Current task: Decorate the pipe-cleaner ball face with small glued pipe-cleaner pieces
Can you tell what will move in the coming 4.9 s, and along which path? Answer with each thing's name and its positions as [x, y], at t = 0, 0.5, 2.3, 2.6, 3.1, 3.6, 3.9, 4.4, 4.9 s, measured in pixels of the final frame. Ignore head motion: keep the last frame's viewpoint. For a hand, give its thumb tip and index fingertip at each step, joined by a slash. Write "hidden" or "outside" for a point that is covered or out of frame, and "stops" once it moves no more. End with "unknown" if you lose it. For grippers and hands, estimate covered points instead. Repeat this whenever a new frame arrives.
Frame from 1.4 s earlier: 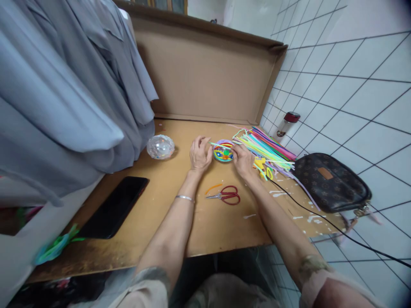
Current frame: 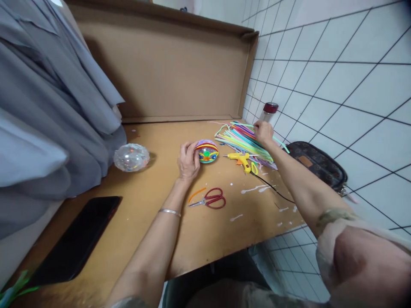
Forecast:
pink pipe cleaner: hidden hidden hidden hidden hidden [243, 125] [218, 126] [210, 147] [210, 146]
left hand: [196, 151]/[196, 142] [186, 150]/[188, 142] [182, 149]/[184, 142] [182, 149]/[185, 142] [182, 150]/[185, 142] [181, 149]/[184, 142] [179, 145]/[172, 133] [188, 149]/[189, 144] [192, 150]/[192, 148]
right hand: [256, 127]/[252, 127] [254, 144]/[252, 143] [252, 147]/[249, 145] [250, 148]/[247, 144] [243, 145]/[246, 140] [247, 131]/[244, 132] [224, 125]/[220, 127] [216, 148]/[213, 151] [218, 148]/[214, 150]

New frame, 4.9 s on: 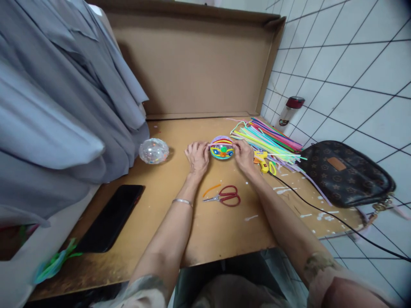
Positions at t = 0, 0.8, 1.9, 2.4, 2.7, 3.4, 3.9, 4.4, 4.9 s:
pink pipe cleaner: [226, 143] [226, 141] [227, 145] [227, 145] [231, 145] [233, 156] [235, 156] [220, 157] [211, 158]
left hand: [208, 146]/[208, 144] [199, 143]/[199, 143] [221, 161]/[218, 165] [224, 164]/[222, 166] [221, 164]/[219, 165] [220, 168]/[218, 174] [221, 171]/[218, 175] [206, 155]/[202, 164] [195, 152]/[194, 160]
right hand: [234, 145]/[230, 146] [240, 144]/[237, 147] [228, 148]/[229, 156] [229, 149]/[229, 156] [226, 151]/[227, 154] [225, 153]/[226, 159] [228, 149]/[228, 158] [231, 152]/[235, 153] [224, 168]/[224, 159]

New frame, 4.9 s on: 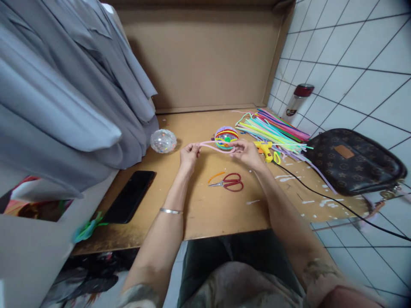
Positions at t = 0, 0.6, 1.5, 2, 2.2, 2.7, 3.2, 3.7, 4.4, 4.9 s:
pink pipe cleaner: [216, 146] [211, 148] [212, 149] [215, 149] [216, 148] [219, 149] [221, 147] [221, 146] [221, 147] [225, 131]
left hand: [201, 142]/[200, 149] [195, 141]/[194, 148] [195, 144]/[193, 152] [198, 145]/[198, 152] [200, 145]/[200, 151] [205, 150]/[208, 150] [207, 149]/[209, 148] [207, 148]/[208, 149] [204, 148]/[207, 149] [208, 136]/[211, 138]
right hand: [228, 156]/[228, 147] [223, 155]/[225, 154] [230, 154]/[226, 153] [232, 150]/[229, 152] [232, 148]/[228, 151] [233, 146]/[231, 148] [235, 144]/[232, 146] [235, 143]/[232, 146] [236, 144]/[232, 146] [243, 133]/[238, 135]

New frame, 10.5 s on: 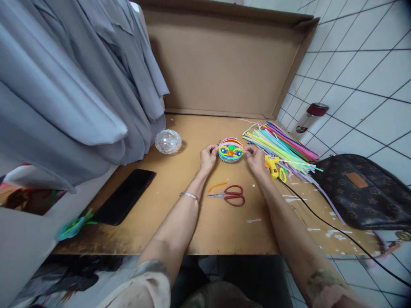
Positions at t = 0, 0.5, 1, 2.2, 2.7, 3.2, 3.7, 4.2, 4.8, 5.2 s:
pink pipe cleaner: [231, 143] [231, 144] [232, 144] [234, 143] [233, 143] [234, 142] [233, 139] [217, 141] [204, 155] [204, 158]
left hand: [217, 148]/[218, 150] [217, 148]/[218, 152] [217, 149]/[219, 151] [219, 149]/[221, 152] [218, 149]/[219, 153] [218, 149]/[219, 152] [213, 144]/[216, 146] [209, 139]/[206, 140] [195, 141]/[199, 144] [201, 144]/[202, 142]
right hand: [244, 152]/[242, 152] [244, 152]/[241, 152] [245, 153]/[243, 153] [247, 152]/[244, 152] [245, 151]/[244, 151] [247, 150]/[246, 151] [252, 147]/[250, 149] [236, 154]/[232, 155] [219, 168]/[220, 173] [228, 197]/[228, 194]

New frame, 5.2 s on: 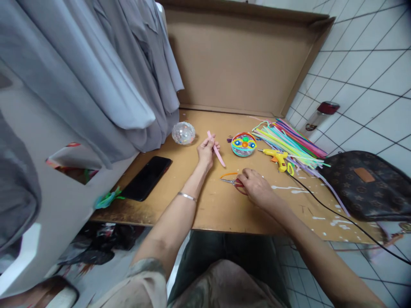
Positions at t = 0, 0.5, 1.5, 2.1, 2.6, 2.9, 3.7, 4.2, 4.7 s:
pink pipe cleaner: [216, 150] [214, 150] [221, 155] [220, 159] [219, 160] [203, 154] [209, 154] [224, 158] [228, 155]
red-handled scissors: [238, 183] [237, 167] [239, 161] [241, 162] [241, 164] [235, 167] [230, 169] [237, 163] [242, 161]
left hand: [215, 136]/[215, 135] [217, 134]/[219, 137] [229, 140]/[227, 149] [231, 152]/[232, 157] [233, 150]/[231, 155] [194, 141]/[194, 146] [202, 144]/[200, 148] [218, 146]/[217, 149] [219, 139]/[216, 133]
right hand: [239, 185]/[238, 184] [237, 173]/[232, 163] [228, 162]/[233, 158] [231, 158]/[231, 158] [229, 159]/[233, 162] [233, 158]/[227, 169] [222, 165]/[225, 175] [233, 156]/[232, 165] [237, 154]/[238, 164]

